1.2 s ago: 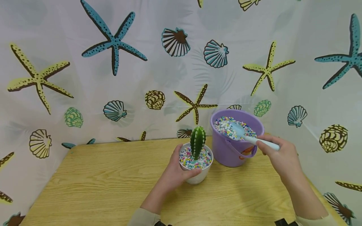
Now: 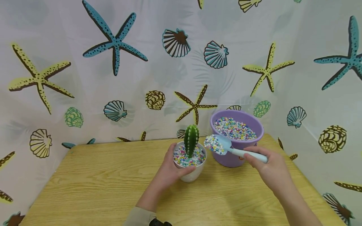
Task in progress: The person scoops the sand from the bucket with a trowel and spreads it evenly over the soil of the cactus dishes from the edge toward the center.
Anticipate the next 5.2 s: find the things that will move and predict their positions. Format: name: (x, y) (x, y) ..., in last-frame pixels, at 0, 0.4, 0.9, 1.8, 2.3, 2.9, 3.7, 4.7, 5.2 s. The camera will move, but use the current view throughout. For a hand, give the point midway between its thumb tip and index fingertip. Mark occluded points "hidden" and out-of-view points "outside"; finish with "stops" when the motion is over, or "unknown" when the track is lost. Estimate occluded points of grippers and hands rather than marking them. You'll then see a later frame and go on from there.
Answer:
light blue plastic trowel: (232, 151) (225, 153) (221, 155) (219, 156) (218, 155) stops
right hand: (227, 148) (222, 150) (217, 153) (214, 152) stops

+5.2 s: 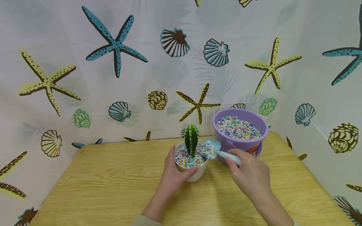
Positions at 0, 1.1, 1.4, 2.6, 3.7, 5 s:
white pot with cactus: (191, 162) (193, 163) (193, 163) (195, 164) (197, 165) (198, 165)

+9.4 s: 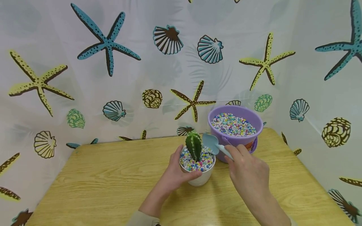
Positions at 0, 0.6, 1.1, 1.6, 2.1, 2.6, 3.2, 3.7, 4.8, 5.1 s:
light blue plastic trowel: (217, 146) (218, 146) (220, 145) (220, 145) (220, 143) (222, 141) (228, 136) (237, 129) (249, 127) (249, 128)
right hand: (212, 149) (214, 149) (215, 147) (215, 148) (215, 147) (217, 145) (222, 141) (232, 134) (240, 130) (239, 130)

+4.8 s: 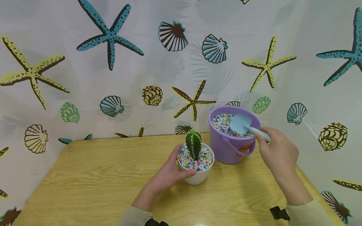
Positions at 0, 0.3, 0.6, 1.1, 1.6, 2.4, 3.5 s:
right hand: (241, 130) (240, 131) (240, 130) (238, 129) (241, 127) (243, 124) (243, 121)

